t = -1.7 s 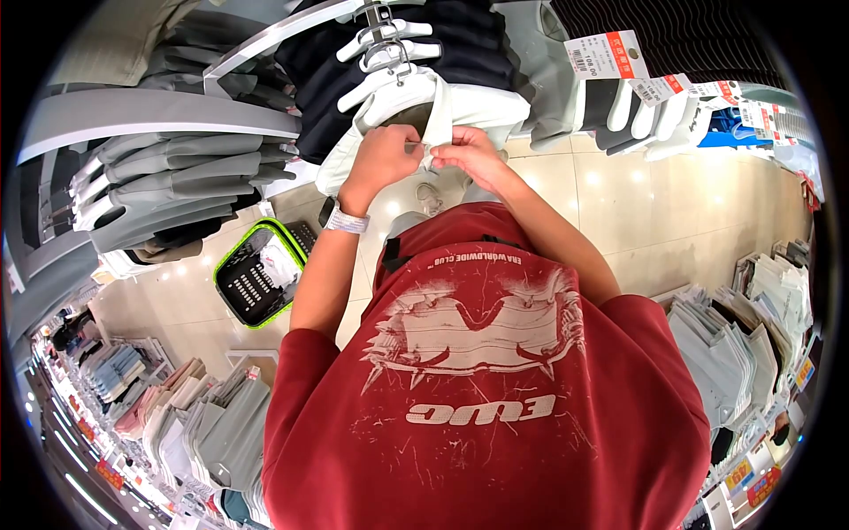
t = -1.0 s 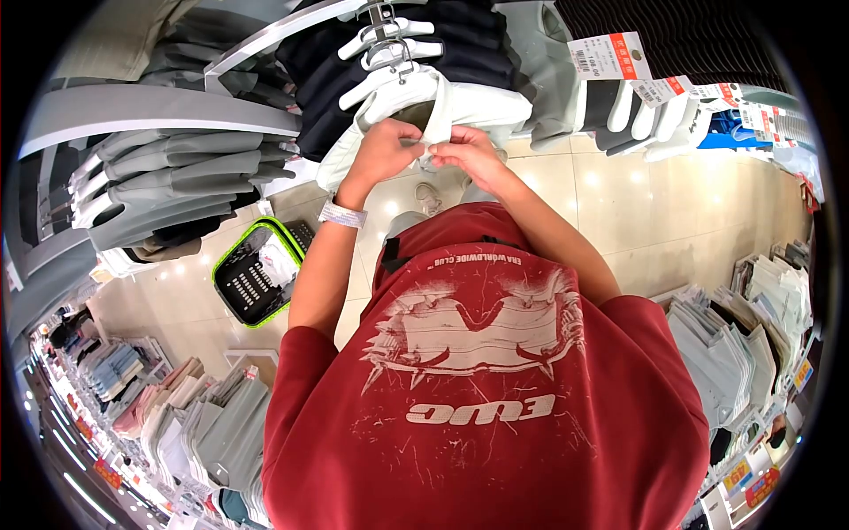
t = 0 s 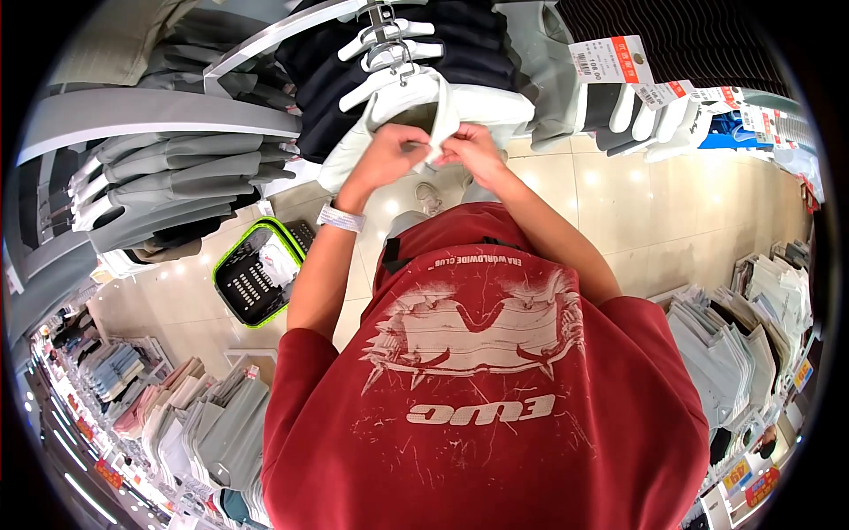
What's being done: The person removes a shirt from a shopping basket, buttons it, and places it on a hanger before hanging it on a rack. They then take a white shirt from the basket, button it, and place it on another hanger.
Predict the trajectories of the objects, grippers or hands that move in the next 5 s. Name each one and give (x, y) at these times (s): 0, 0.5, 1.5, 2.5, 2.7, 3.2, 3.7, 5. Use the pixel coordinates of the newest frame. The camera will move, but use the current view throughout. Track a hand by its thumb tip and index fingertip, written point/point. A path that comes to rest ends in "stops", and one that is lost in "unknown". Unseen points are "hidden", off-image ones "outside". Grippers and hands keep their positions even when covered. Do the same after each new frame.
left hand: (434, 151)/(431, 148) (431, 145)/(429, 139) (419, 143)/(417, 141) (420, 165)/(415, 156) (420, 167)/(414, 159) (424, 147)/(419, 143) (423, 143)/(420, 140) (431, 144)/(419, 152)

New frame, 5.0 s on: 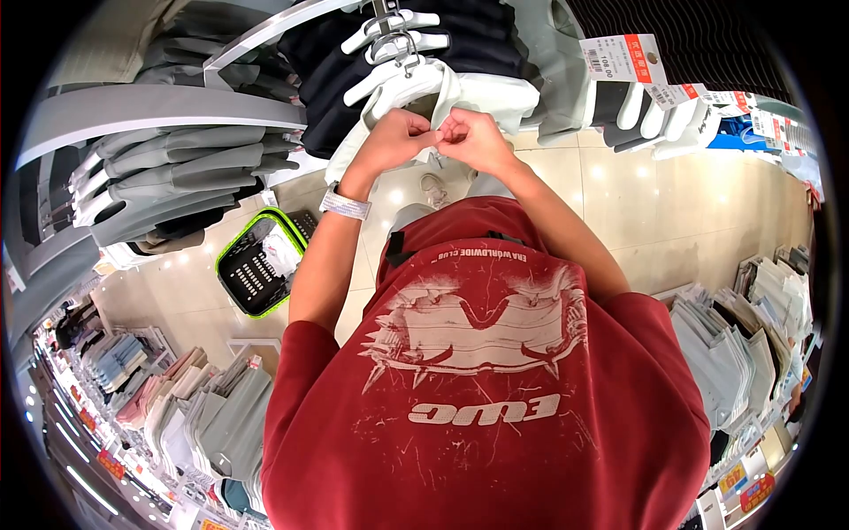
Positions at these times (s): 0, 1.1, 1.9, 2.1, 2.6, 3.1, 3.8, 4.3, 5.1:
pale green polo shirt on a white hanger: (440, 103) (438, 104) (399, 100) (400, 108) (416, 106) (536, 171) (690, 222) (706, 167) (621, 137)
left hand: (436, 138)/(424, 146) (434, 133)/(426, 137) (352, 127)/(339, 106) (350, 124)/(337, 103) (369, 124)/(371, 94) (448, 166)/(466, 142) (607, 127)/(579, 105) (588, 116)/(561, 109) (570, 122)/(539, 116)
right hand: (438, 146)/(447, 138) (447, 144)/(444, 141) (437, 104)/(438, 78) (437, 107)/(438, 84) (461, 115)/(460, 92) (550, 192)/(549, 166) (659, 250)/(664, 245) (642, 167)/(641, 160) (577, 57)/(583, 50)

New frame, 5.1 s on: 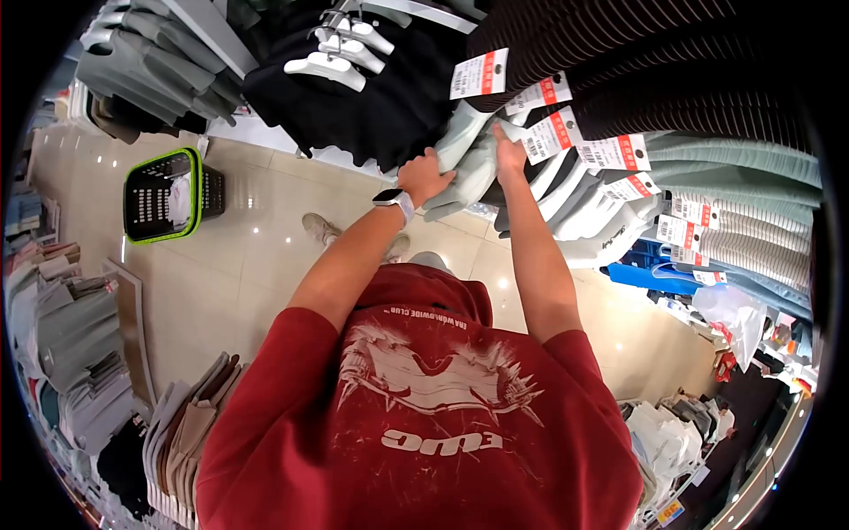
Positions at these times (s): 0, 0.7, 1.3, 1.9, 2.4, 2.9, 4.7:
pale green polo shirt on a white hanger: (474, 172) (432, 158) stops
white polo shirt with chest logo: (179, 199) (179, 199) (179, 199) (179, 199) (179, 199) (175, 200) (101, 220)
left hand: (455, 175)/(431, 161) (351, 195)/(347, 193) (193, 180)/(200, 192) (145, 184)/(153, 192) (177, 191)/(182, 190) (184, 204)/(186, 208) (94, 213)/(109, 204)
right hand: (496, 125)/(509, 126) (425, 234)/(429, 238) (181, 191)/(194, 209) (133, 206)/(138, 210) (156, 203)/(161, 205) (182, 194)/(186, 183) (97, 227)/(104, 211)

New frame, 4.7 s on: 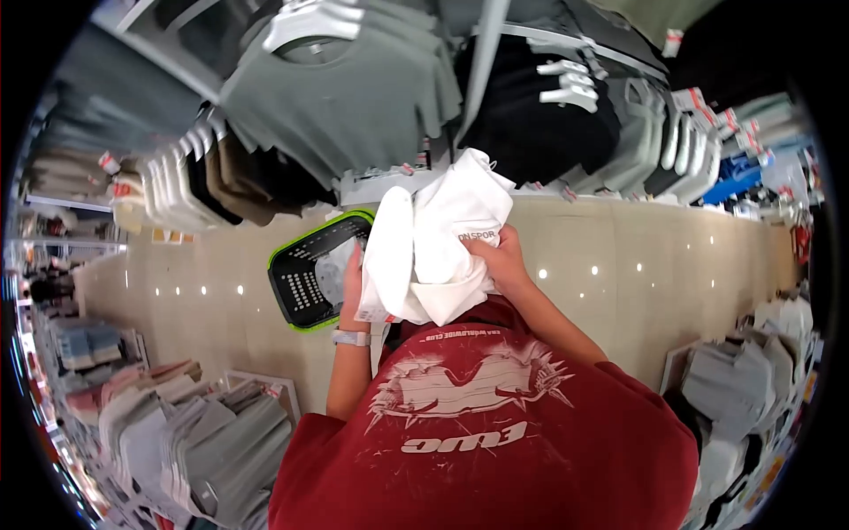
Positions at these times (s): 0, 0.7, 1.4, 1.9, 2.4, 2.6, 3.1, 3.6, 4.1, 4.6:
white polo shirt with chest logo: (431, 245) (503, 218) (477, 227) (489, 226) (511, 210) (537, 212) (623, 228) (673, 230) (695, 214) (702, 207)
left hand: (373, 254)/(392, 241) (514, 237)/(510, 223) (454, 208)/(451, 199) (468, 214)/(459, 200) (496, 206)/(483, 191) (530, 208)/(518, 194) (613, 218)/(604, 199) (683, 252)/(682, 244) (714, 208)/(713, 216) (728, 225)/(725, 227)
right hand: (462, 241)/(460, 225) (500, 266)/(509, 248) (525, 249)/(528, 223) (555, 210)/(549, 212) (586, 213)/(585, 219) (610, 225)/(606, 227) (681, 248)/(677, 239) (711, 227)/(707, 223) (724, 212)/(719, 214) (725, 216)/(718, 230)

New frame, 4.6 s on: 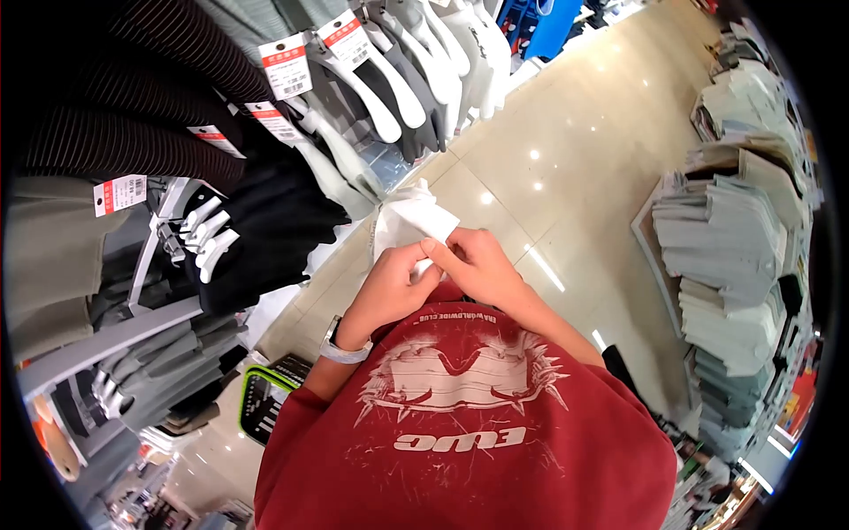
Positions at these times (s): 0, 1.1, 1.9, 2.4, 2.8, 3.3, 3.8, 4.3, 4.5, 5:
white polo shirt with chest logo: (411, 228) (529, 152) (456, 187) (471, 143) (509, 132) (569, 107) (622, 82) (667, 82) (664, 68) (675, 38)
left hand: (442, 265)/(447, 260) (540, 163)/(547, 167) (391, 218)/(416, 155) (358, 265)/(367, 207) (484, 150)/(480, 141) (600, 133)/(594, 137) (641, 109)/(635, 104) (670, 89)/(664, 90) (670, 75)/(665, 76) (681, 43)/(678, 45)
right hand: (429, 248)/(448, 263) (535, 138)/(543, 162) (475, 131)/(465, 120) (492, 55)/(479, 58) (531, 90)/(534, 102) (582, 113)/(582, 149) (629, 95)/(634, 113) (666, 87)/(663, 92) (666, 75)/(665, 84) (682, 46)/(680, 52)

